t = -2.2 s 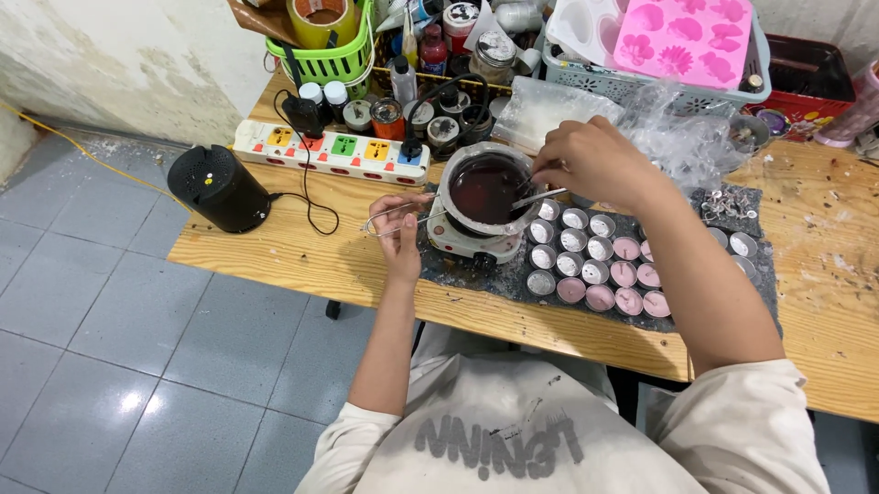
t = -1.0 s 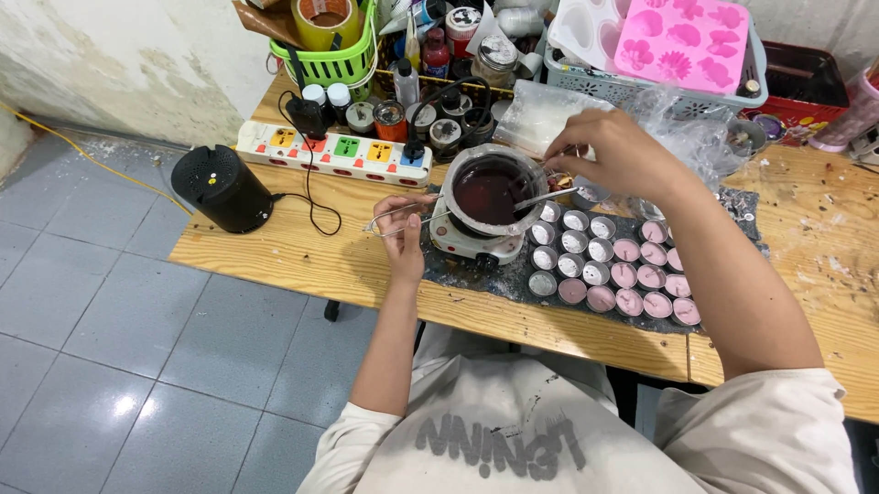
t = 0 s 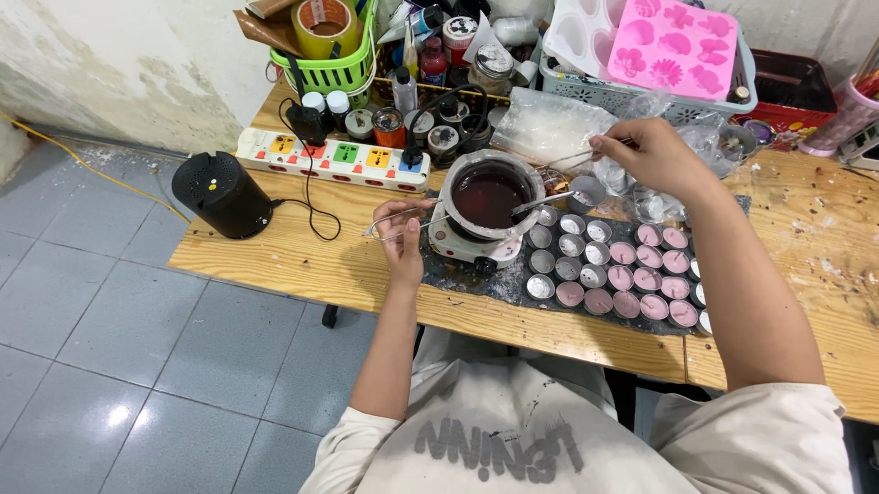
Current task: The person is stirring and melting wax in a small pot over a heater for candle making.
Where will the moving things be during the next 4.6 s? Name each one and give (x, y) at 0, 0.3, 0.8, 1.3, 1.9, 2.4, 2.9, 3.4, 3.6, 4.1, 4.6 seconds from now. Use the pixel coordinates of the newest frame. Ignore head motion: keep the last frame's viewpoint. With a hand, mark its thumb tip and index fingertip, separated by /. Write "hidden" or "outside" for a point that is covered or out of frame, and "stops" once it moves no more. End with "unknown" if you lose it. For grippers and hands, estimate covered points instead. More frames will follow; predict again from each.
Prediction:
metal tweezers: (574, 158) (561, 168) (552, 167) (560, 160) (543, 166) (562, 166) (584, 162) (583, 243) (578, 250) stops
right hand: (595, 143)/(598, 155) (586, 163)/(577, 159) (578, 159)/(571, 153) (584, 153)/(577, 154) (576, 160)/(570, 167) (595, 164)/(587, 152) (620, 154)/(615, 166) (592, 253)/(591, 241) (581, 265)/(578, 252) (573, 255)/(549, 236) (564, 214)/(559, 189)

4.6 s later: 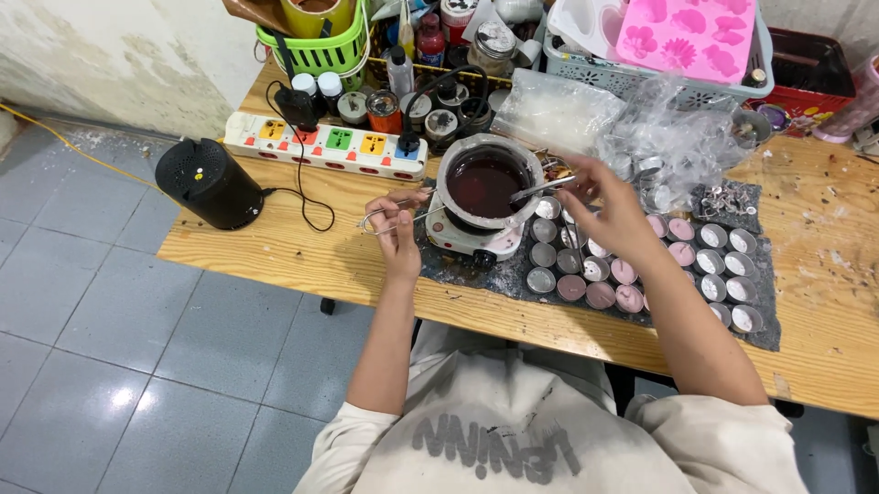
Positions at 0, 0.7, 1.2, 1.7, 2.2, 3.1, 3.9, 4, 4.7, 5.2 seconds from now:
metal spoon: (541, 188) (497, 160) (518, 164) (520, 172) (520, 171) (531, 163) (461, 146) (463, 157) (488, 154) (521, 179)
left hand: (406, 211)/(396, 205) (403, 209)/(394, 204) (402, 209)/(394, 203) (402, 208)/(394, 203) (404, 208)/(393, 203) (422, 226)/(407, 221) (404, 233)/(415, 225) (406, 234)/(417, 226) (411, 233)/(421, 225) (413, 236)/(423, 226)
right hand: (563, 202)/(559, 176) (514, 164)/(507, 157) (537, 170)/(530, 163) (539, 169)/(533, 167) (537, 166)/(533, 166) (542, 137)/(544, 146) (460, 129)/(474, 129) (462, 137)/(471, 134) (478, 107)/(496, 119) (507, 118)/(520, 125)

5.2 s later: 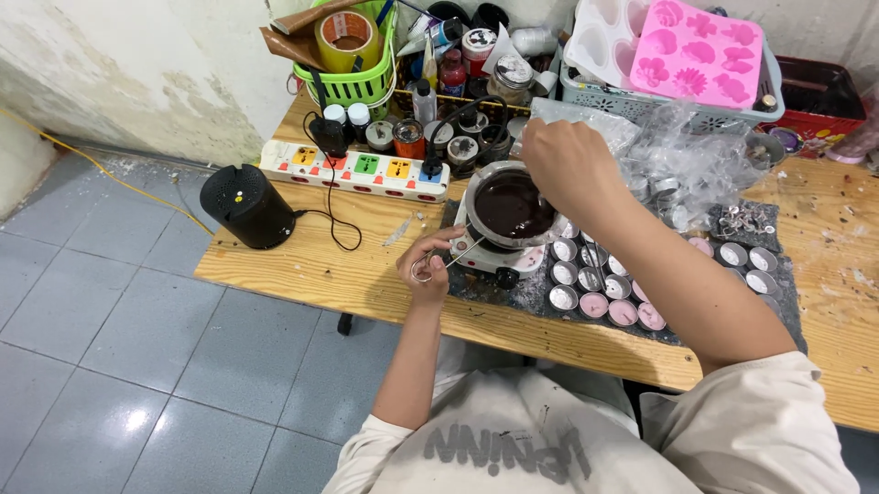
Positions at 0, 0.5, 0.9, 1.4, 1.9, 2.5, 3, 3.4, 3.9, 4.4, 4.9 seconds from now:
metal spoon: (541, 200) (486, 170) (507, 186) (535, 168) (518, 184) (533, 187) (533, 193) (538, 204) (541, 199) stops
left hand: (440, 253)/(448, 244) (437, 250)/(447, 243) (437, 252)/(446, 243) (437, 252)/(443, 245) (451, 247)/(440, 240) (456, 246)/(447, 245) (459, 249)/(448, 248) (468, 250)/(454, 252) stops
right hand: (529, 143)/(541, 150) (483, 154)/(501, 157) (504, 171)/(505, 167) (535, 141)/(534, 159) (544, 184)/(531, 179) (561, 190)/(546, 183) (559, 198)/(546, 185) (565, 207)/(550, 194) (565, 207)/(553, 195) (571, 204)/(552, 188) (564, 205)/(557, 189)

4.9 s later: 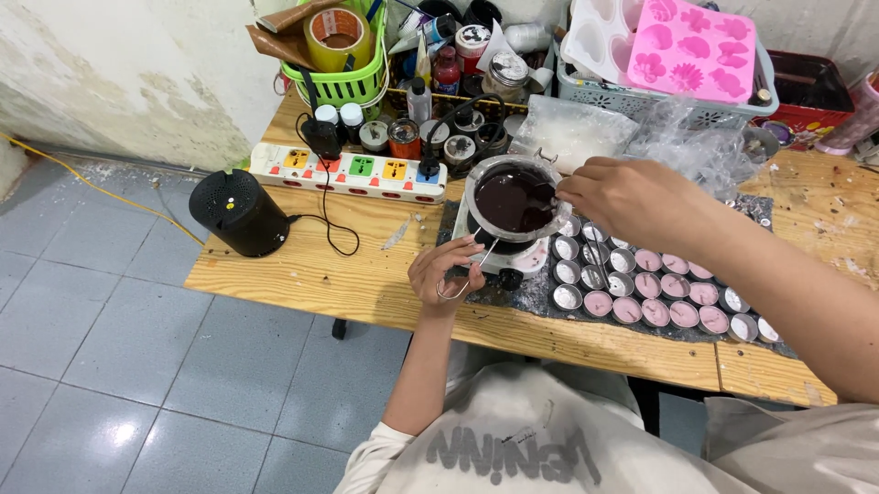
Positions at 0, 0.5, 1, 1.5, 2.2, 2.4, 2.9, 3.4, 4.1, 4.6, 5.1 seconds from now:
metal spoon: (554, 202) (548, 178) (558, 194) (545, 201) (523, 173) (522, 164) (519, 168) (513, 174) (510, 186) (511, 190) (537, 186)
left hand: (478, 255)/(464, 260) (480, 256)/(466, 260) (476, 256)/(460, 256) (456, 250)/(430, 241) (477, 254)/(445, 237) (482, 255)/(448, 239) (473, 249)/(450, 229) (451, 228)/(437, 205) (436, 210)/(440, 185) (435, 212)/(442, 185) (451, 232)/(440, 208)
right hand: (573, 205)/(566, 189) (569, 198)/(561, 181) (571, 180)/(561, 188) (548, 178)/(557, 178) (517, 143)/(529, 150) (521, 147)/(531, 151) (527, 155)/(536, 158) (518, 164)/(522, 160) (526, 185)/(518, 177) (533, 192)/(521, 185) (550, 187)/(541, 181)

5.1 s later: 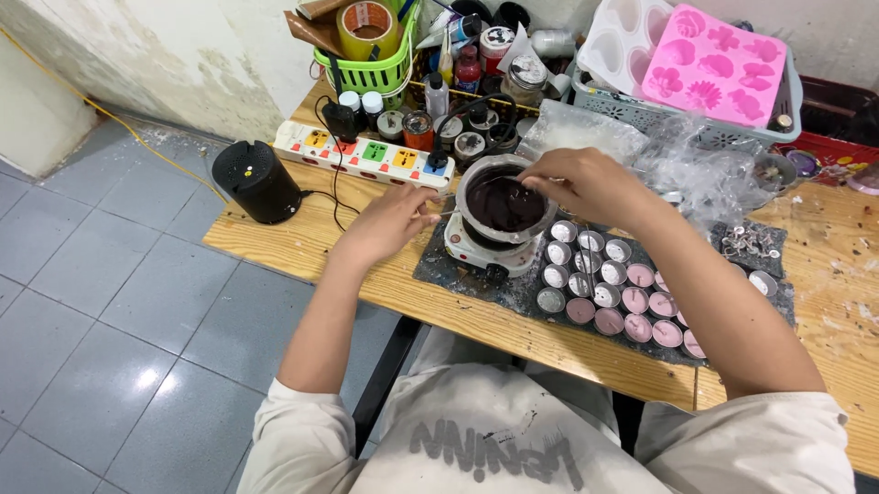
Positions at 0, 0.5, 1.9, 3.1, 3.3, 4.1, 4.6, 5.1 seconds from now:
metal spoon: (521, 184) (510, 185) (541, 191) (538, 197) (539, 191) (551, 195) (554, 197) (542, 170)
left hand: (438, 221)/(431, 197) (467, 261)/(460, 243) (466, 249)/(454, 222) (481, 260)/(462, 235) (480, 259)/(460, 234) (482, 259)/(461, 235) (452, 238)/(437, 209) (437, 222)/(441, 211)
right hand: (532, 186)/(526, 179) (530, 185)/(523, 179) (561, 190)/(550, 180) (557, 200)/(556, 189) (558, 197)/(557, 184) (580, 182)/(567, 185) (576, 170)/(560, 185) (573, 166)/(564, 172)

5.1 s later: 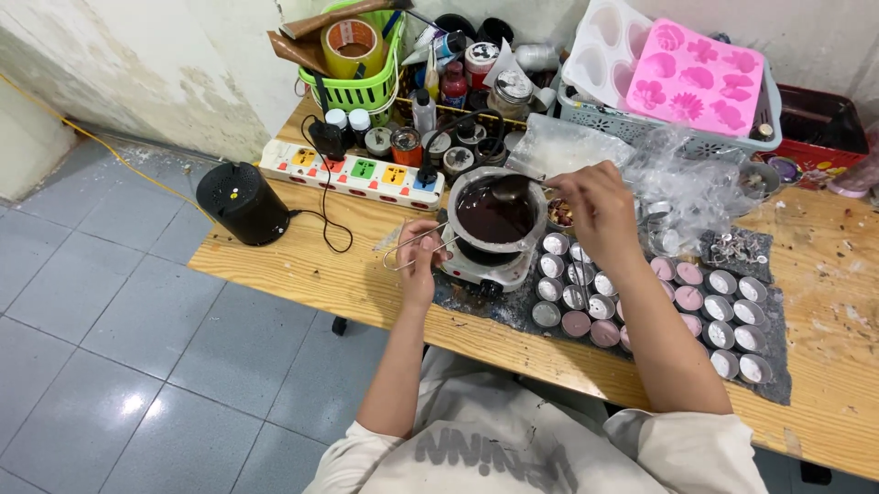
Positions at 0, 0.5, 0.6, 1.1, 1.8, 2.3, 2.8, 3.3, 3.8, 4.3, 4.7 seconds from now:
metal spoon: (532, 184) (523, 209) (523, 207) (523, 197) (526, 202) (513, 203) (508, 213) (511, 218) (513, 219) (505, 222) (533, 200)
left hand: (429, 237)/(433, 225) (417, 244)/(435, 233) (413, 243)/(432, 234) (408, 241)/(429, 238) (423, 247)/(438, 239) (424, 250)/(439, 240) (424, 250)/(439, 241) (423, 242)/(434, 244) stops
right hand: (562, 180)/(553, 186) (557, 177)/(537, 191) (562, 173)/(542, 189) (556, 187)/(548, 192) (571, 172)/(551, 187) (542, 208)/(536, 205) (532, 223)/(528, 218) (538, 223)/(532, 219) (537, 223)/(532, 219) (530, 225)/(526, 222) (551, 206)/(547, 201)

